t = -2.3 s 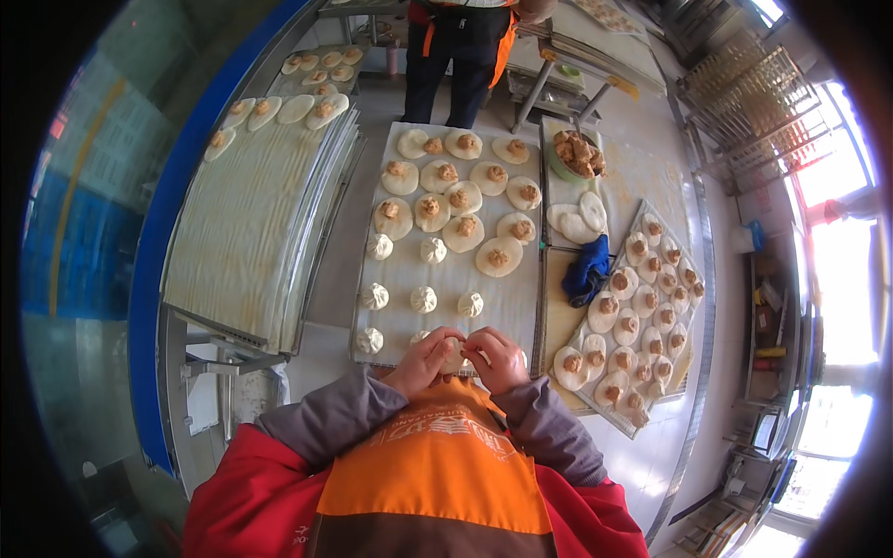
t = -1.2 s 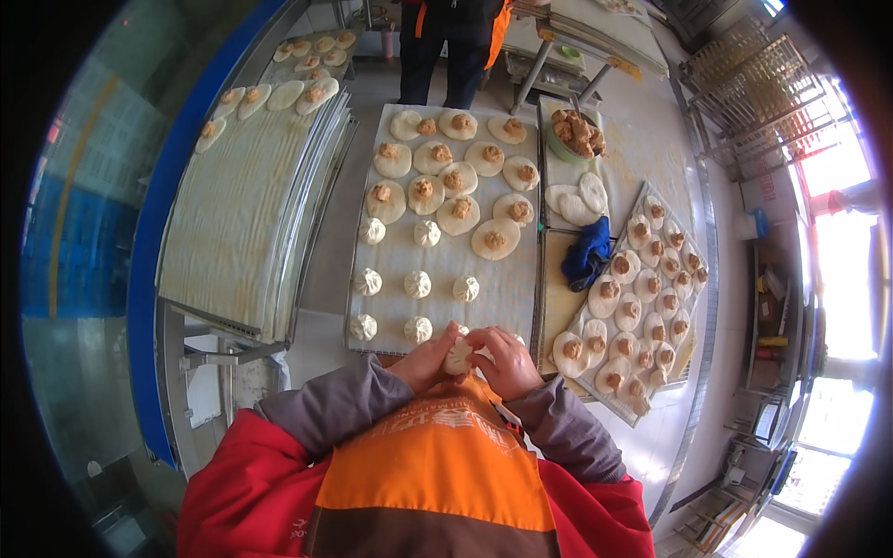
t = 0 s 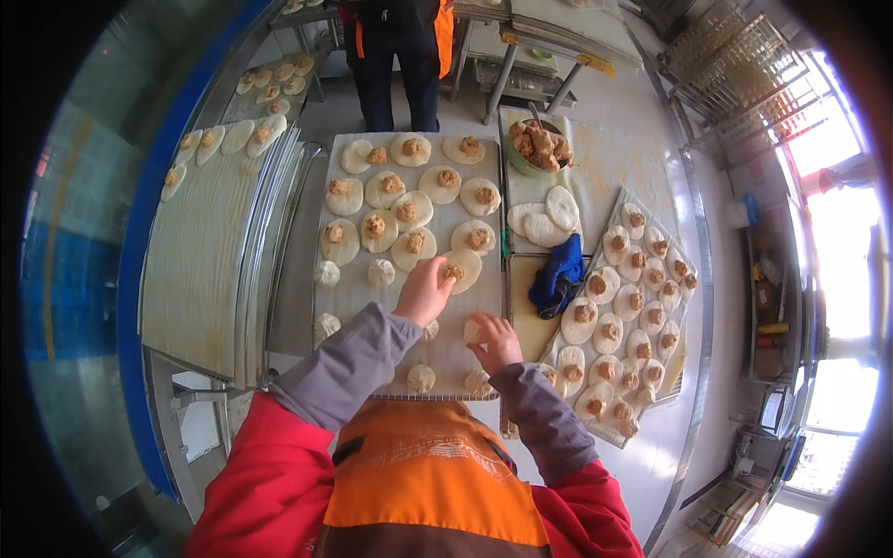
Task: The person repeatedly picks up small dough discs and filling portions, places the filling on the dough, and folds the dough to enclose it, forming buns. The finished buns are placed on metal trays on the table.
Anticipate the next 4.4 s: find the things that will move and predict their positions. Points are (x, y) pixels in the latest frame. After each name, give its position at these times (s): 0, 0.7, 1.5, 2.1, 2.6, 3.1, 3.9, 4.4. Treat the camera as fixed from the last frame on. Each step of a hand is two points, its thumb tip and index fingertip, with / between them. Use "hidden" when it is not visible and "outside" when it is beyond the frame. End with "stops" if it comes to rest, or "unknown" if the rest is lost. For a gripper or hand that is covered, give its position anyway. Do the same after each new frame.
dough wrapper with filling: (459, 271) (464, 282) (372, 380) (366, 395) (364, 395) (374, 399) (356, 400) (363, 398)
left hand: (457, 284)/(444, 257) (465, 287)/(463, 265) (393, 376)/(394, 356) (386, 386)/(392, 370) (391, 393)/(401, 384) (382, 374)/(391, 363) (381, 383)/(392, 375) (368, 348)/(386, 364)
right hand: (468, 345)/(474, 313) (478, 279)/(471, 263) (417, 367)/(418, 359) (401, 376)/(398, 366) (384, 384)/(384, 376) (387, 379)/(383, 365) (373, 383)/(371, 372) (387, 380)/(377, 369)

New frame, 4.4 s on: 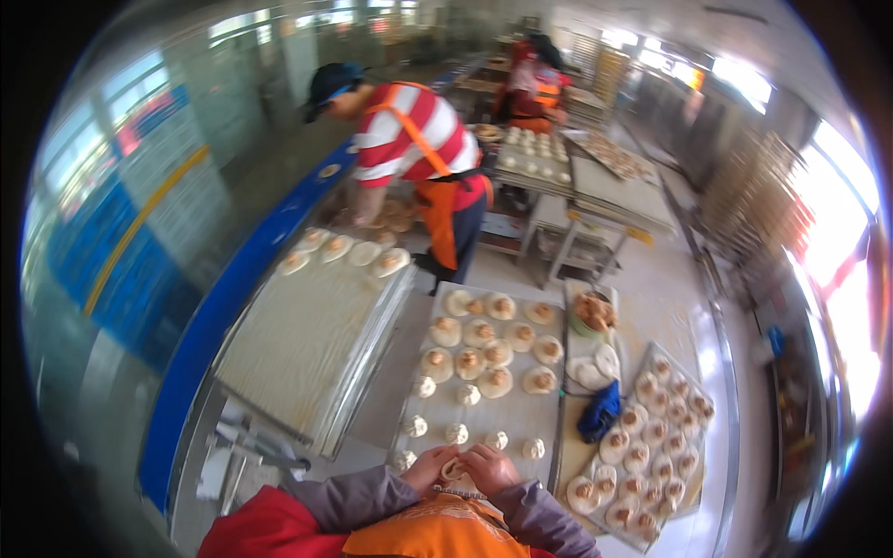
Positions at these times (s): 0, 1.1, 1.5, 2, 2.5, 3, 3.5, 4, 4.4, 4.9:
dough wrapper with filling: (455, 470) (394, 459) (356, 437) (306, 408) (337, 411) (542, 420) hidden hidden hidden hidden
dough disc with filling: hidden hidden (239, 241) (239, 241) (239, 241) (239, 241) (196, 317) (186, 366) (206, 325) (277, 290)
plain dough disc: hidden hidden (254, 226) (254, 226) (254, 226) (254, 226) (254, 226) (180, 314) (321, 268) (320, 269)
left hand: (451, 444)/(461, 461) (390, 437)/(412, 453) (350, 410)/(371, 434) (309, 385)/(319, 409) (338, 392)/(359, 409) (232, 320)/(237, 315) (223, 334)/(220, 324) (200, 391)/(192, 376) (212, 336)/(222, 330) (236, 317)/(230, 303)
right hand: (463, 469)/(459, 459) (404, 458)/(406, 453) (364, 436)/(364, 431) (310, 408)/(311, 399) (329, 420)/(339, 395) (532, 424)/(549, 397) (253, 307)/(253, 296) (215, 348)/(220, 340) (342, 268)/(346, 263) (313, 269)/(311, 257)

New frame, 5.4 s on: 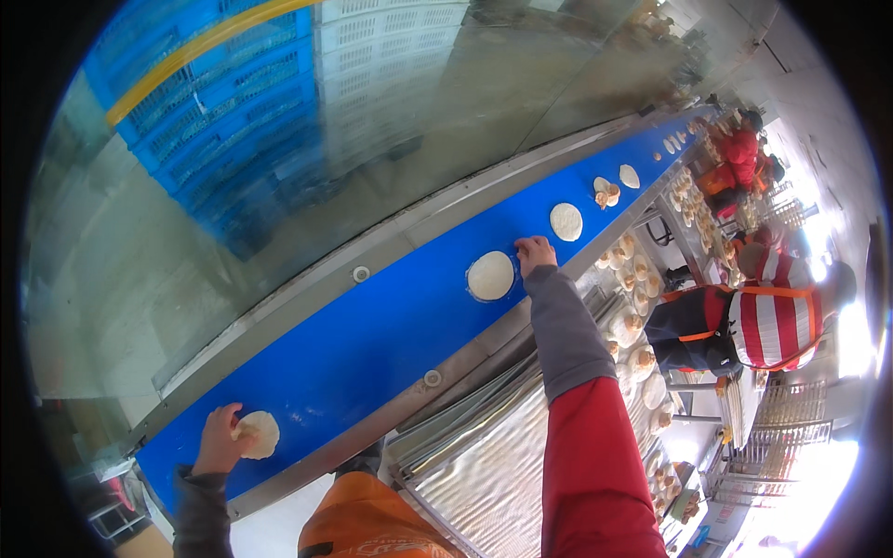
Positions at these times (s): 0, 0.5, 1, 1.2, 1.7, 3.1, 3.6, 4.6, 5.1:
dough disc with filling: (255, 434) (217, 481) (521, 490) (519, 465) (504, 461) stops
flat dough disc: (490, 276) (404, 322) (511, 411) (526, 415) hidden (535, 420) stops
lump of brown filling: (522, 250) (452, 328) (596, 453) (584, 452) hidden (554, 424) stops
flat dough disc: (565, 222) (565, 222) (565, 222) (565, 222) (358, 370) (478, 493) (451, 485) stops
lump of brown filling: (601, 199) (601, 199) (601, 199) (601, 199) (423, 319) (470, 494) (465, 485) stops
dough disc with filling: (607, 191) (607, 191) (607, 191) (607, 191) (607, 191) (498, 535) (482, 521) stops
flat dough disc: (629, 176) (629, 176) (629, 176) (629, 176) (629, 176) (629, 176) (263, 434) (327, 454) outside
lump of brown filling: (657, 156) (657, 156) (657, 156) (657, 156) (657, 156) (657, 156) (416, 320) (312, 464) outside
flat dough disc: hidden hidden (650, 167) (650, 167) (650, 167) (650, 167) (650, 167) (650, 167) (315, 401)
lump of brown filling: hidden hidden hidden hidden hidden (608, 230) (608, 230) (412, 315) (333, 431)
left hand: (251, 440)/(240, 415) (217, 489)/(209, 459) (507, 497)/(513, 469) (510, 466)/(519, 438) (353, 365)/(343, 348) (461, 497)/(474, 467) (255, 432)/(244, 413) (326, 461)/(326, 435) outside/(426, 545)
right hand: (516, 252)/(520, 234) (416, 324)/(422, 299) (529, 418)/(528, 403) (536, 427)/(551, 404) (425, 320)/(423, 301) (491, 537)/(490, 517) (428, 367)/(420, 339) (414, 325)/(412, 308) (334, 417)/(331, 383)

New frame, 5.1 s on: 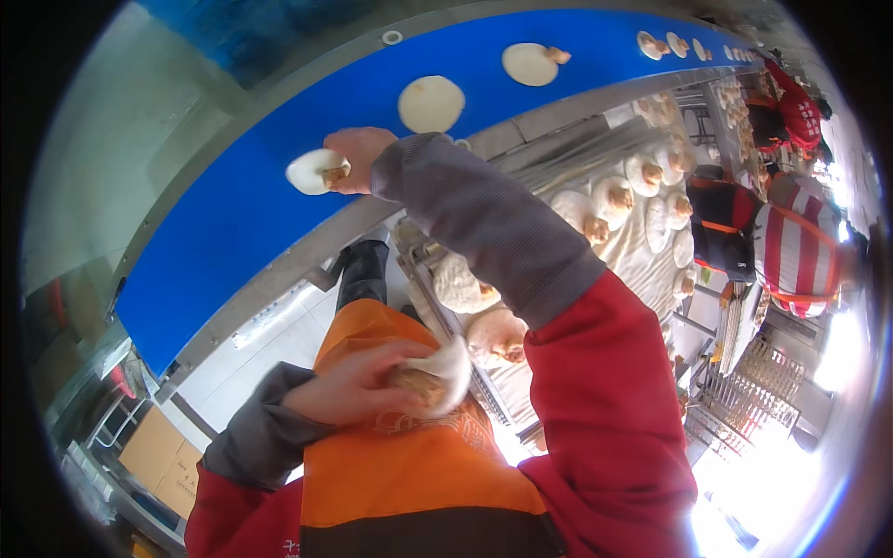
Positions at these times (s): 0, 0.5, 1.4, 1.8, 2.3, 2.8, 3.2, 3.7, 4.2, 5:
flat dough disc: (435, 379) (550, 373) hidden hidden (528, 370) stops
lump of brown filling: (419, 386) hidden hidden hidden (528, 376) stops
flat dough disc: (315, 170) (575, 427) hidden hidden (547, 394) stops
lump of brown filling: (335, 174) (581, 424) hidden hidden (556, 389) stops
flat dough disc: (431, 105) (431, 105) (247, 263) (211, 314) (590, 343) (573, 295) stops
plain dough disc: (529, 63) (529, 63) (529, 63) (213, 255) (636, 242) (637, 247) stops
lump of brown filling: (558, 56) (558, 56) (239, 255) (202, 319) (594, 338) (585, 294) stops
dough disc with two filling lumps: (650, 45) (650, 45) (650, 45) (650, 45) (650, 45) (650, 45) (229, 239) (443, 274) (621, 243) (618, 253)
dough disc with filling: (677, 45) (677, 45) (677, 45) (677, 45) (677, 45) (677, 45) (298, 174) (622, 247) (649, 253) (661, 267)
dough disc with filling: (700, 49) (700, 49) (700, 49) (700, 49) (700, 49) (700, 49) (700, 49) (700, 49) (700, 49) (170, 306)
plain dough disc: hidden hidden hidden hidden (677, 49) (677, 49) (677, 49) (677, 49) (677, 49) (395, 122)
left hand: (416, 405)/(431, 362) (543, 386)/(565, 365) (225, 272)/(231, 250) (217, 320)/(204, 302) (594, 352)/(594, 324) (326, 198)/(290, 164) (225, 243)/(207, 232) (475, 301)/(482, 268) (621, 291)/(627, 260) (168, 301)/(158, 283)
right hand: (336, 189)/(338, 152) (578, 428)/(563, 404) (246, 272)/(235, 251) (234, 246)/(229, 228) (652, 255)/(657, 238) (550, 172)/(555, 139) (297, 177)/(311, 155) (646, 259)/(642, 244) (654, 261)/(659, 262) (401, 128)/(413, 103)

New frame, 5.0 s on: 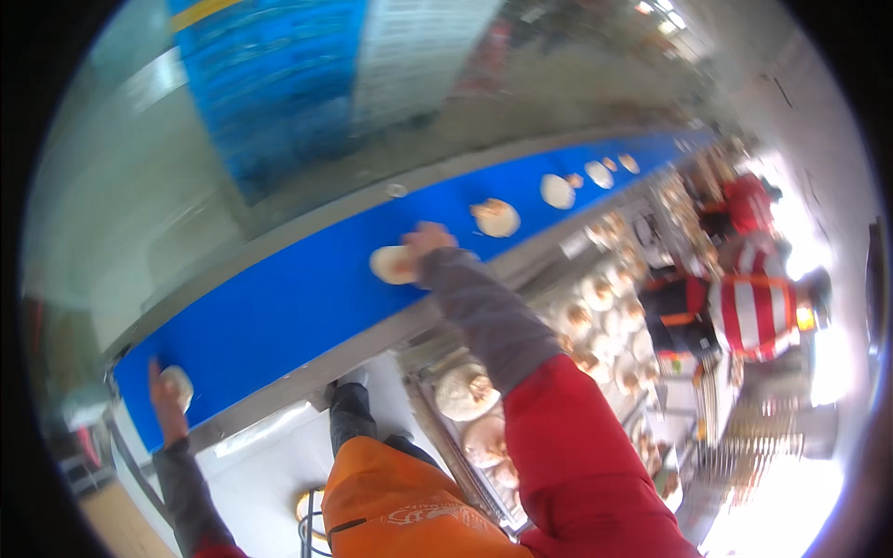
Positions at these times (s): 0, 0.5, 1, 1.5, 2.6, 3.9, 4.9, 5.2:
dough disc with filling: (176, 388) (221, 396) hidden hidden (590, 395) stops
plain dough disc: (393, 264) (603, 401) (606, 397) hidden (616, 398) stops
dough disc with filling: (495, 218) (495, 218) (495, 218) (280, 328) (374, 443) hidden (523, 412) (523, 412)
flat dough disc: (557, 191) (557, 191) (557, 191) (557, 191) (550, 457) hidden (593, 431) (593, 431)
lump of brown filling: (575, 180) (575, 180) (575, 180) (421, 246) (551, 446) hidden (601, 433) (601, 433)
flat dough disc: (599, 174) (599, 174) (599, 174) (599, 174) (599, 174) (175, 388) (506, 452) (565, 426)
dough disc with filling: (628, 163) (628, 163) (628, 163) (628, 163) (628, 163) (251, 340) (578, 463) (572, 459)
left hand: (171, 383)/(161, 363) (210, 380)/(204, 356) (596, 412)/(600, 394) (273, 316)/(260, 301) (348, 444)/(341, 417) (171, 389)/(163, 370) (500, 458)/(502, 433) (563, 431)/(563, 420)
right hand: (401, 269)/(410, 249) (603, 394)/(605, 386) (605, 399)/(615, 393) (422, 268)/(413, 241) (512, 442)/(507, 423) (250, 336)/(245, 318) (573, 448)/(564, 446) (561, 445)/(565, 445)

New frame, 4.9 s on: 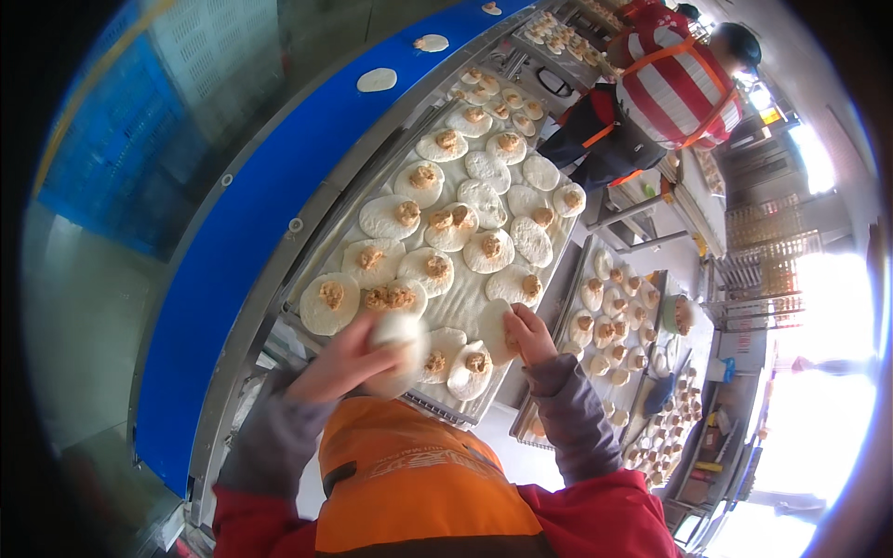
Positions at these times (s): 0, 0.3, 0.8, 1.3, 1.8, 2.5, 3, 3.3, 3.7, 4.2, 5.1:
flat dough disc: (395, 349) (481, 296) (468, 302) stops
dough disc with filling: (498, 331) (496, 328) (517, 306) stops
flat dough disc: (377, 80) (377, 80) (377, 80) (268, 152) (203, 217) (257, 269) (310, 312) (280, 318) (222, 358) (192, 351) (510, 395)
plain dough disc: (434, 43) (434, 43) (434, 43) (434, 43) (272, 143) (593, 308) (679, 375) hidden hidden hidden hidden
lump of brown filling: (420, 43) (420, 43) (420, 43) (316, 124) hidden hidden hidden (249, 310) (196, 352) (167, 336) (507, 392)
dough disc with filling: (491, 8) (491, 8) (491, 8) (491, 8) (491, 8) (491, 8) (491, 8) (491, 8) (362, 89) (204, 288) (550, 269)
left hand: (386, 357)/(387, 330) (483, 302)/(478, 290) (338, 174)/(333, 168) (331, 143)/(334, 135) (230, 277)/(230, 261) (201, 347)/(196, 332) (217, 285)/(249, 282) (231, 320)/(262, 313) (221, 390)/(239, 373) (186, 360)/(206, 342) (364, 385)/(406, 380)
right hand: (501, 316)/(496, 317) (495, 318)/(504, 316) (510, 260)/(506, 255) (354, 154)/(355, 154) (305, 184)/(317, 173) (590, 334)/(594, 315) (673, 376)/(673, 371) (541, 238)/(534, 215) (234, 240)/(246, 217) (211, 312)/(212, 292) (581, 255)/(572, 265)

